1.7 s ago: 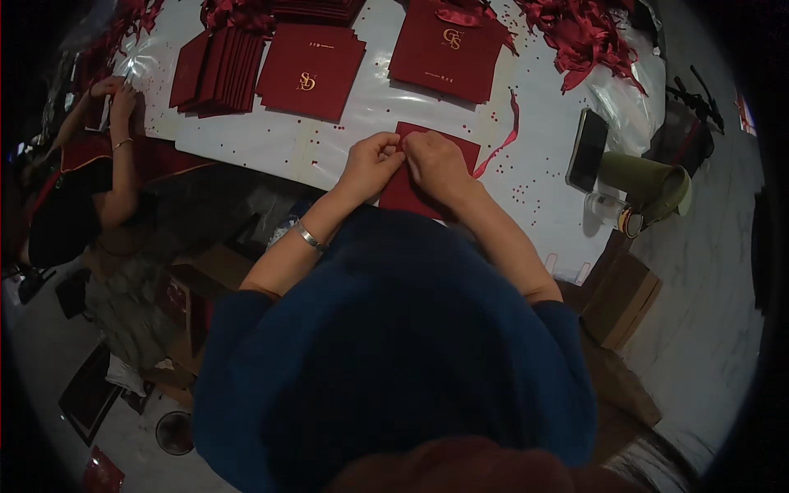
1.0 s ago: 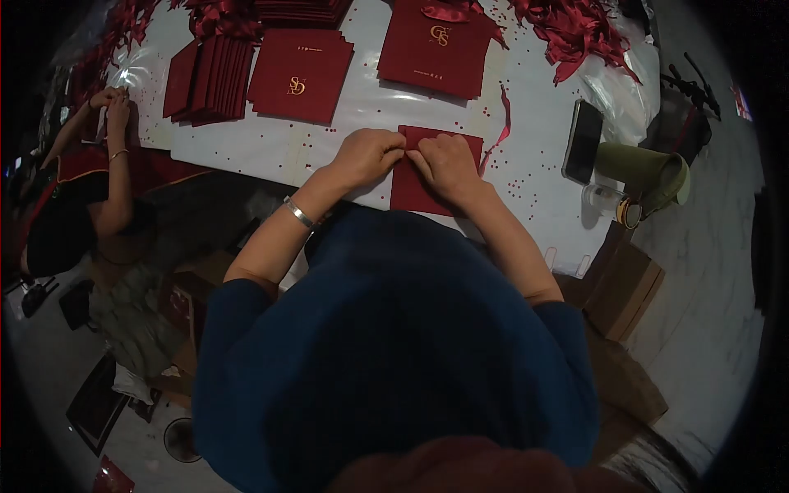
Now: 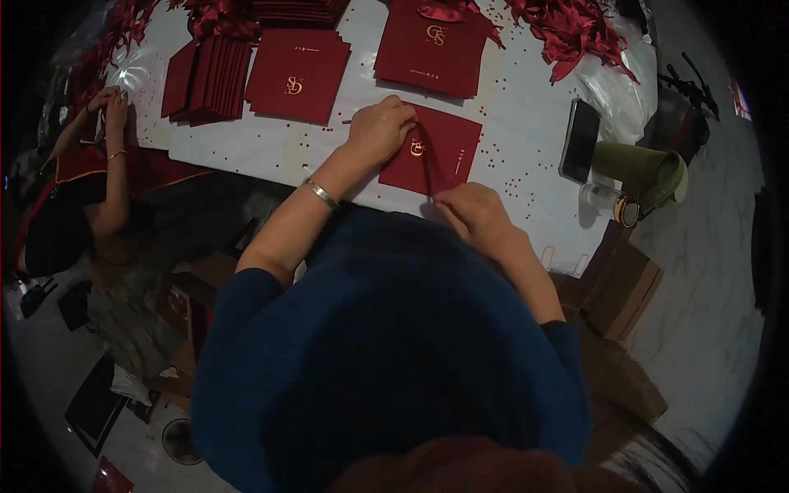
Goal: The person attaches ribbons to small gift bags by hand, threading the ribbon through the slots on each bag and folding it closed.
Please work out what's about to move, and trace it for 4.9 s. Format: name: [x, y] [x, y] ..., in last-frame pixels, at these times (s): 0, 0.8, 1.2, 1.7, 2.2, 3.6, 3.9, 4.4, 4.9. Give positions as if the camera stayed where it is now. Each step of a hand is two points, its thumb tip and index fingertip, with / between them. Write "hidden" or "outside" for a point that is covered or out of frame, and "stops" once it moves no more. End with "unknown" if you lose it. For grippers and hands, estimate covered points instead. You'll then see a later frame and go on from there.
red gift bag with gold logo: [432, 152] [443, 147] [447, 145] [448, 144] [451, 144] [452, 146] [452, 147] [452, 146] [446, 143]
red satin ribbon: [424, 154] [434, 129] [439, 128] [441, 123] [443, 123] [458, 127] [460, 129] [459, 130] [445, 120]
left hand: [414, 124]/[411, 120] [391, 147]/[396, 145] [411, 179]/[413, 169] [406, 168]/[405, 147] [411, 170]/[412, 160] [409, 162]/[411, 156] [410, 162]/[412, 155] [410, 165]/[414, 160] [409, 164]/[414, 153]
right hand: [442, 202]/[438, 189] [414, 158]/[420, 159] [425, 149]/[427, 148] [431, 146]/[431, 132] [430, 146]/[431, 136] [425, 157]/[424, 152] [427, 160]/[425, 157] [424, 160]/[423, 157] [426, 159]/[430, 157]

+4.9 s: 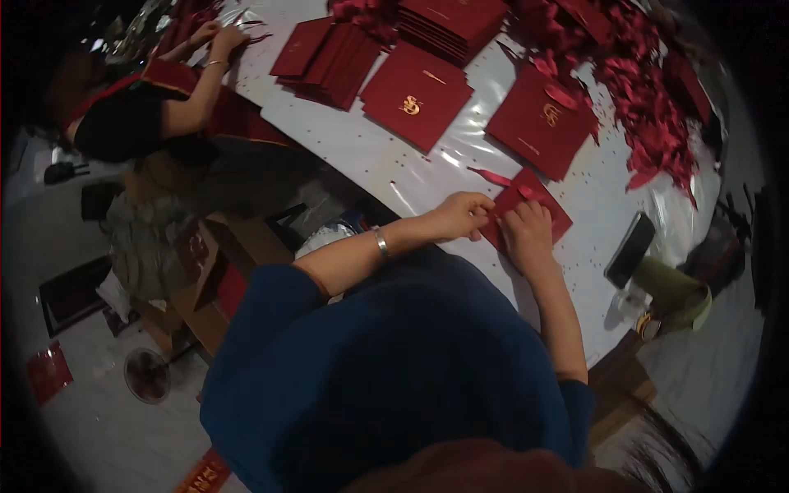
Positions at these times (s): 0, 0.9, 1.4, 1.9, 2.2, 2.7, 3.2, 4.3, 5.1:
red gift bag with gold logo: [524, 214] [517, 216] [517, 218] [515, 219] [517, 218] [523, 220] [525, 219] [521, 218] [537, 225]
red satin ribbon: [530, 194] [525, 197] [527, 212] [526, 212] [521, 201] [519, 206] [519, 214] [499, 199] [513, 199]
left hand: [485, 220]/[491, 211] [467, 203]/[467, 203] [462, 189]/[462, 183] [470, 198]/[468, 190] [466, 197]/[467, 191] [493, 221]/[504, 207] [490, 232]/[500, 213] [443, 185]/[443, 181] [485, 232]/[493, 222]
right hand: [503, 222]/[508, 221] [493, 223]/[499, 215] [510, 236]/[533, 212] [513, 237]/[536, 206] [519, 230]/[522, 214] [512, 221]/[524, 217] [529, 216]/[545, 200] [524, 225]/[531, 206] [632, 184]/[632, 174]

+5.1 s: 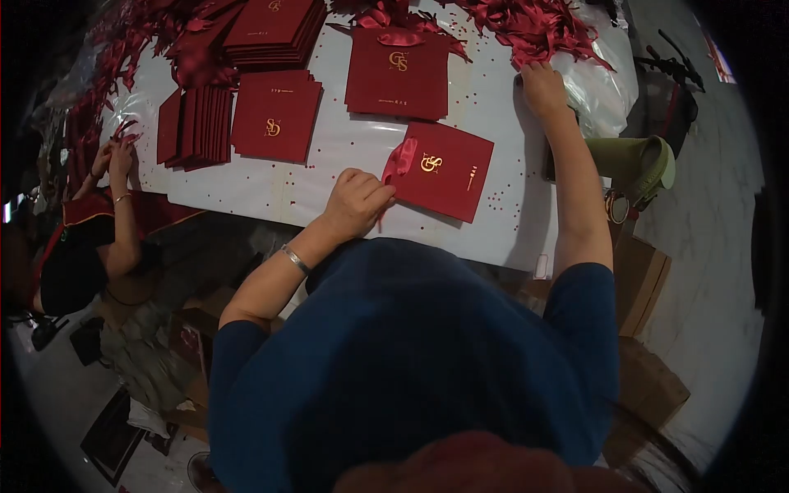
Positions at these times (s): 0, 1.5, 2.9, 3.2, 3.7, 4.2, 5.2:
red gift bag with gold logo: [439, 170] [412, 168] [427, 172] [431, 177] [432, 175] [427, 168] [420, 162]
red satin ribbon: [402, 159] [372, 189] [389, 197] [389, 203] [387, 200] [382, 200] [381, 174]
red satin ribbon: [530, 59] [466, 121] [470, 115] [469, 119] [402, 157] [420, 154] [429, 141]
left hand: [391, 203]/[392, 191] [388, 153]/[391, 149] [390, 162]/[400, 149] [389, 166]/[395, 158] [334, 144]/[329, 138] [404, 143]/[403, 138] [373, 169]/[371, 158]
right hand: [527, 79]/[524, 70] [409, 148]/[410, 145] [399, 161]/[408, 157] [405, 164]/[414, 160] [406, 163]/[410, 157] [445, 179]/[439, 166] [416, 184]/[421, 178]

